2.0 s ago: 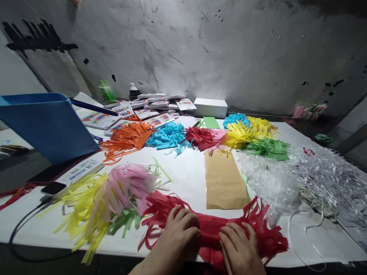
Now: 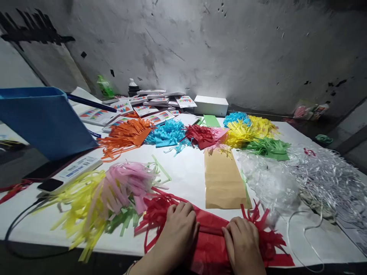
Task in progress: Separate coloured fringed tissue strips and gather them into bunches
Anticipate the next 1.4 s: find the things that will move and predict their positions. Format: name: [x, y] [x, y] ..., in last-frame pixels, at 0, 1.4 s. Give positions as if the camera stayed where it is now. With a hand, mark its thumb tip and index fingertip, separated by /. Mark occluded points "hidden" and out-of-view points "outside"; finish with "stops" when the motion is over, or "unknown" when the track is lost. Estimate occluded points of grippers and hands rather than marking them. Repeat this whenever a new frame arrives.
left hand: [194, 221]/[195, 225] [205, 231]/[202, 230]

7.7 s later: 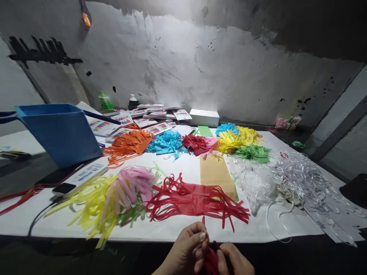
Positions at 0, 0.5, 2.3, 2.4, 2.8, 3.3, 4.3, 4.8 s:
red fringed tissue strip: [211, 258] [204, 257] [191, 236] [162, 222] [108, 184] stops
red fringed tissue strip: [195, 200] [195, 200] [195, 200] [195, 200] [194, 208] [200, 217] [203, 214] [198, 226]
left hand: [207, 234]/[204, 240] [202, 227]/[202, 233] [180, 211]/[179, 222] [156, 185]/[159, 191] [175, 198]/[181, 184] [191, 239]/[199, 217] [187, 206]/[189, 209] [193, 241]/[192, 238]

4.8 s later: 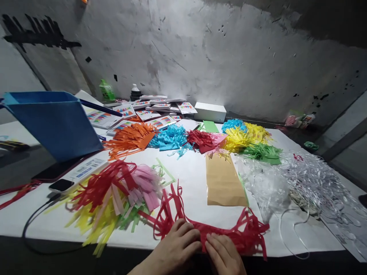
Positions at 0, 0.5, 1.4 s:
left hand: [201, 251]/[200, 248] [197, 234]/[197, 246] [201, 239]/[199, 245]
right hand: [215, 254]/[206, 245] [224, 247]/[218, 247] [225, 245]/[220, 248]

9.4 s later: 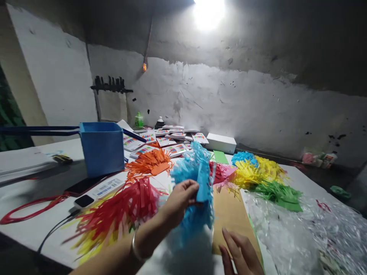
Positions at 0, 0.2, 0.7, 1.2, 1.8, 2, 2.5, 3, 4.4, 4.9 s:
thick stack of blue fringed tissue: [195, 191] [205, 234] [213, 260] [213, 256] [213, 253] [215, 257] [215, 258] [216, 258] [183, 150] [189, 161]
left hand: [201, 179]/[199, 187] [207, 224]/[201, 233] [217, 249]/[214, 258] [219, 253]/[216, 262] [217, 259]/[220, 268] [213, 257]/[218, 265] [214, 258]/[218, 265] [212, 258]/[219, 264] [180, 134]/[179, 133] [230, 274]/[245, 247]
right hand: [223, 245]/[222, 229] [213, 254]/[205, 238] [223, 258]/[217, 265] [223, 268]/[220, 262] [232, 267]/[224, 264] [228, 264]/outside [229, 267]/[226, 270] [235, 262]/[231, 259] unknown

